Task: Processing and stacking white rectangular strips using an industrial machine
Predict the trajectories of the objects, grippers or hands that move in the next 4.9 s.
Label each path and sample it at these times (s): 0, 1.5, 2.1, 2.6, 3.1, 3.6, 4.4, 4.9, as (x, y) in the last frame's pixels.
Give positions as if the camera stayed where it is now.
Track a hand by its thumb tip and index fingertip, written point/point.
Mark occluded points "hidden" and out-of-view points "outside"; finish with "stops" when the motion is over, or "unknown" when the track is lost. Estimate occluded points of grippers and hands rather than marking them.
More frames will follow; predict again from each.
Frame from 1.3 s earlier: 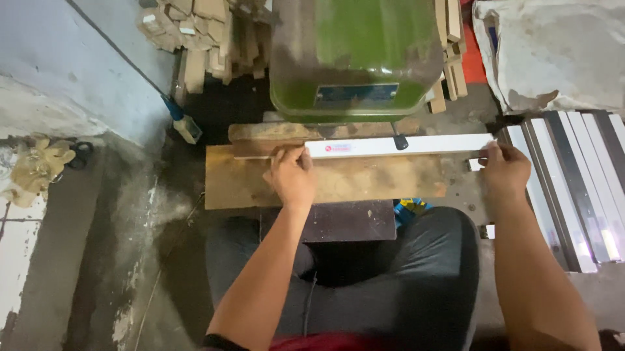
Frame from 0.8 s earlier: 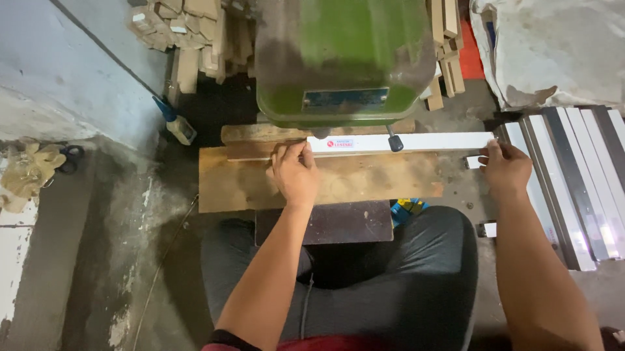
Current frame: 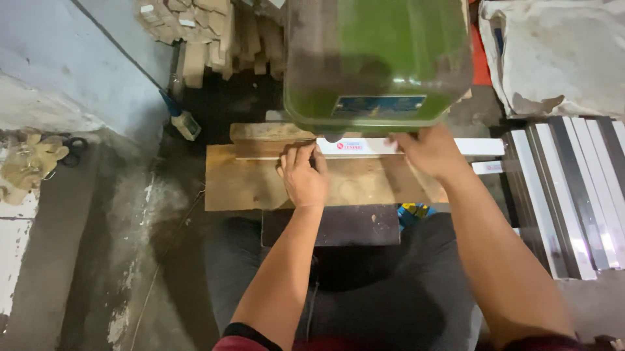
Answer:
white rectangular strip with red logo: (410, 146) (407, 153) (405, 152) (408, 152) (410, 149) (411, 149) (287, 147) (285, 146)
drill press feed handle with black knob: (414, 135) (431, 128) (432, 130) (466, 97) (423, 120) (405, 142) stops
left hand: (315, 148)/(313, 148) (317, 148)/(315, 147) (316, 147)/(315, 146) (317, 150)/(317, 148) (318, 149)/(314, 146) (315, 148)/(313, 146) (188, 156)/(185, 151) (186, 152)/(182, 146)
right hand: (399, 139)/(399, 143) (432, 145)/(436, 125) (428, 142)/(435, 126) (453, 100)/(465, 77) (411, 124)/(405, 112) (499, 159)/(500, 157) (385, 150)/(385, 147) (381, 150)/(381, 147)

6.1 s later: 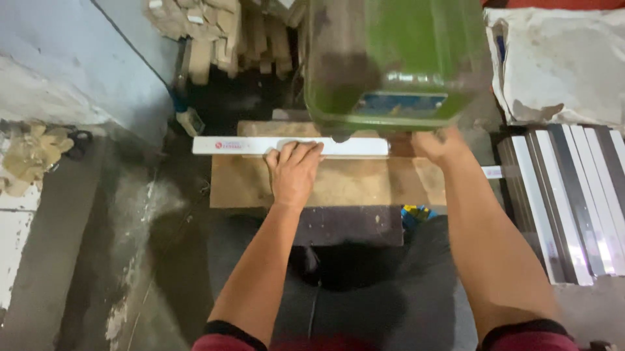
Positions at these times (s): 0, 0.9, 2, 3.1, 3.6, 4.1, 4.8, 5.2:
white rectangular strip with red logo: (291, 145) (290, 147) (290, 147) (291, 149) (251, 149) stops
drill press feed handle with black knob: (436, 134) (442, 133) (473, 112) (419, 147) (419, 147) (419, 147) (412, 151) (427, 141)
left hand: (324, 155)/(322, 147) (323, 157)/(319, 144) (322, 157)/(318, 146) (209, 149)/(184, 145) (167, 151)/(145, 150) (262, 147)/(252, 131) (328, 156)/(326, 144) (328, 156)/(327, 144)
right hand: (400, 120)/(393, 118) (449, 151)/(450, 132) (462, 116)/(468, 99) (383, 159)/(384, 162) (349, 157)/(348, 154) (353, 154)/(353, 153) (417, 150)/(408, 164) (408, 111)/(400, 110)

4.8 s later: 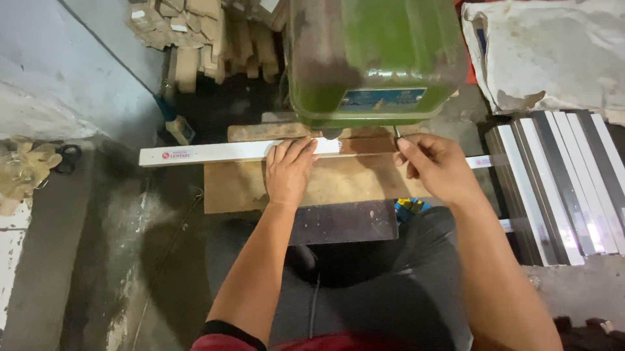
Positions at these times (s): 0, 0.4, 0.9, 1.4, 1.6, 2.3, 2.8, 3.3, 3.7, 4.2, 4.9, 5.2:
white rectangular strip with red logo: (240, 151) (243, 148) (243, 149) (241, 148) (242, 148) (241, 149) (242, 150) (243, 148) (241, 148) (324, 159) (383, 145) (387, 142)
drill press feed handle with black knob: (401, 143) (415, 133) (411, 141) (428, 122) (429, 121) (430, 122) (402, 145) (409, 138) stops
left hand: (320, 153)/(317, 141) (320, 153)/(318, 141) (320, 152)/(319, 140) (320, 151)/(314, 140) (321, 150)/(313, 139) (320, 152)/(314, 142) (318, 152)/(314, 143) (314, 156)/(313, 142) (176, 136)/(132, 141) (247, 169)/(227, 156) (314, 149)/(312, 137) (317, 147)/(316, 137)
right hand: (405, 142)/(398, 155) (394, 104)/(387, 104) (438, 36)/(441, 11) (429, 144)/(438, 118) (428, 146)/(437, 121) (431, 132)/(436, 115) (464, 37)/(461, 35) (409, 135)/(399, 139) (348, 149)/(347, 148) (417, 158)/(416, 155) (477, 135)/(474, 145) (478, 135)/(484, 140)

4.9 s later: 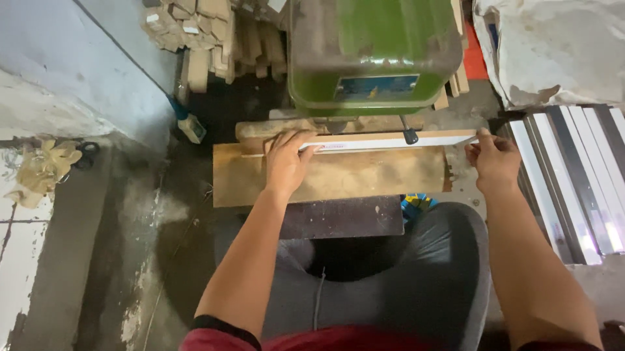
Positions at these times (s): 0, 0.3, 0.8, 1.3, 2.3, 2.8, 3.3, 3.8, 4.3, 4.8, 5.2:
white rectangular strip with red logo: (387, 140) (391, 137) (392, 137) (394, 136) (297, 147) (266, 143) (268, 141) (269, 142) (269, 142) (270, 145) (272, 170)
drill press feed handle with black knob: (410, 136) (410, 136) (409, 135) (430, 125) (410, 134) (410, 134) (410, 134) (410, 134) (420, 126) (412, 135) (412, 135)
left hand: (317, 144)/(315, 132) (320, 143)/(319, 133) (318, 142)/(317, 132) (314, 144)/(317, 132) (218, 148)/(215, 139) (294, 151)/(292, 129) (321, 144)/(319, 131) (320, 144)/(320, 132) (319, 142)/(319, 133) (320, 147)/(321, 133) (283, 177)/(295, 162)
right hand: (484, 129)/(482, 139) (485, 129)/(491, 134) (417, 129)/(411, 130) (405, 127)/(413, 132) (386, 155)/(388, 145) (347, 145)/(355, 132) (347, 144)/(361, 129) (417, 136)/(411, 142) (389, 118)/(399, 122) (434, 153)/(417, 151) (420, 218)/(411, 205)

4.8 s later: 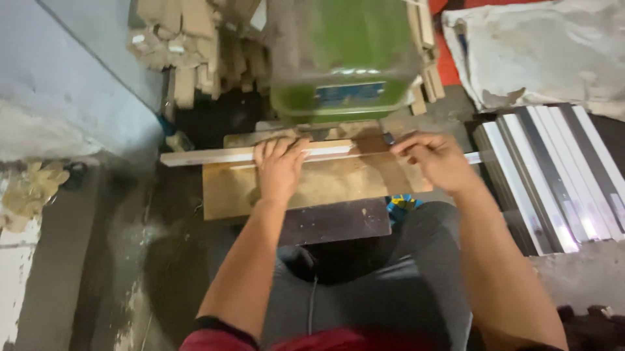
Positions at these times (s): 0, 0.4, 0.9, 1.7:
white rectangular strip with red logo: (258, 154) (261, 178) (450, 251) outside
left hand: (306, 154)/(306, 141) (272, 183)/(283, 169) (386, 239)/(435, 226) outside
right hand: (411, 154)/(396, 152) (401, 213)/(393, 202) (539, 344)/(556, 327) outside

